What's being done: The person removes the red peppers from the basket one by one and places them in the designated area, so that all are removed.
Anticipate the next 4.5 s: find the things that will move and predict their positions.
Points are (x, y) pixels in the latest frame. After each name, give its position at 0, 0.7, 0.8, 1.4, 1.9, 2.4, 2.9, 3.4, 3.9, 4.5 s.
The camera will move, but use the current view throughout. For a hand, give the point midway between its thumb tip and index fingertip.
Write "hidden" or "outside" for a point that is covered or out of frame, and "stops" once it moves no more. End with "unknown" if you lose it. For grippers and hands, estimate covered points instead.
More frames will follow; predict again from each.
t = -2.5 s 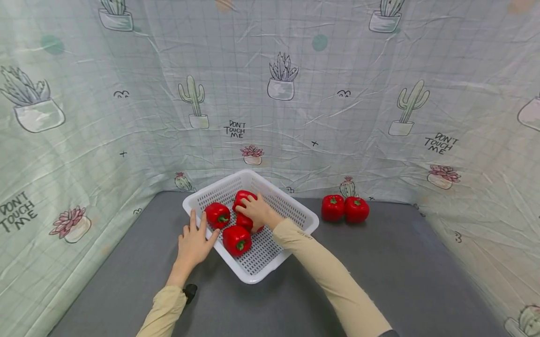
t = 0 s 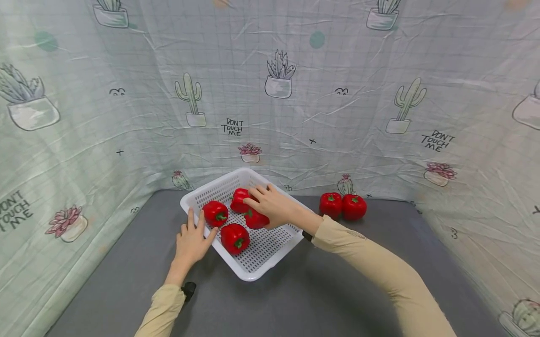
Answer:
red bell pepper: (257, 216) (274, 224) (277, 225) (293, 221) (306, 222) (320, 223) (330, 223) (336, 226) stops
right hand: (252, 217) (270, 226) (273, 228) (289, 223) (302, 224) (319, 226) (331, 225) (334, 228) (335, 226) (333, 223)

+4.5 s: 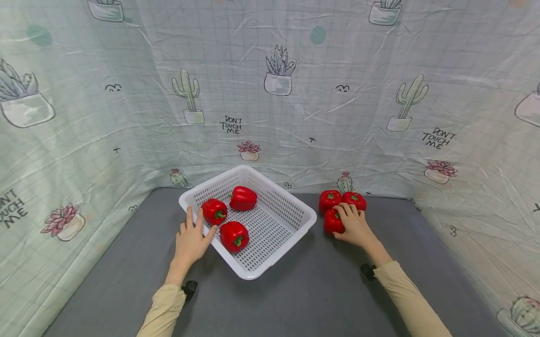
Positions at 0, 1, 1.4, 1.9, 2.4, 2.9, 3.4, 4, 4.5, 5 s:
right hand: (333, 221) (331, 221) (330, 221) (326, 219) (313, 217) (296, 196) (270, 175) (249, 170) (242, 179) (235, 189)

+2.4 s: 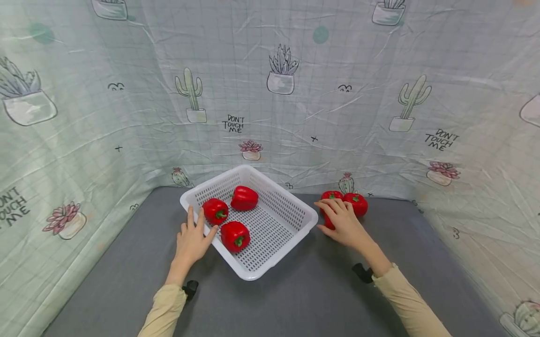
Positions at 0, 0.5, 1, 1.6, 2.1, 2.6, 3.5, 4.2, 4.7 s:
right hand: (315, 217) (298, 195) (272, 175) (251, 170) (244, 178) (237, 189) (239, 204) stops

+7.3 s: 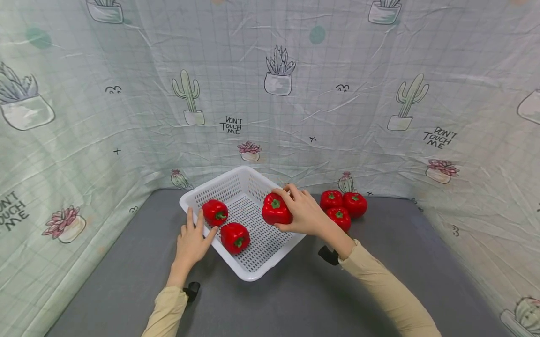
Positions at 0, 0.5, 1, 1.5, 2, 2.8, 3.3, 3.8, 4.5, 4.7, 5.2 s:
red bell pepper: (277, 209) (297, 219) (315, 226) (338, 230) (358, 235) (369, 232) (367, 229) (363, 224) stops
right hand: (273, 210) (293, 221) (313, 227) (336, 232) (356, 235) (364, 232) (362, 229) (359, 224) (356, 223) stops

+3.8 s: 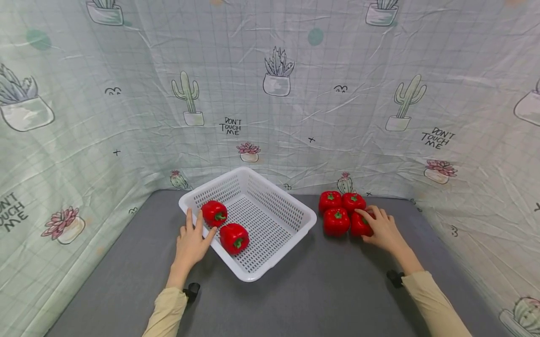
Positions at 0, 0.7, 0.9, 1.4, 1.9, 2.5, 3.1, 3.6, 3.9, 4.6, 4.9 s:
right hand: (358, 224) (355, 223) (354, 223) (354, 223) (355, 222) (349, 221) (325, 215) (290, 203) (268, 192) (230, 189) (222, 194)

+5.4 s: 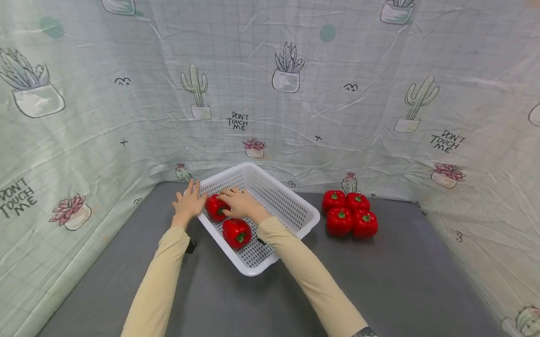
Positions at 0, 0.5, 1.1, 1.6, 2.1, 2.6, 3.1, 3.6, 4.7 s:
red bell pepper: (218, 208) (218, 208) (227, 207) (235, 207) (240, 209) (244, 211) (245, 211) (247, 209) (256, 209)
left hand: (199, 187) (199, 187) (199, 189) (203, 198) stops
right hand: (217, 204) (211, 211) (223, 205) (229, 206) (238, 209) (240, 212) (241, 214) (242, 211) (252, 212)

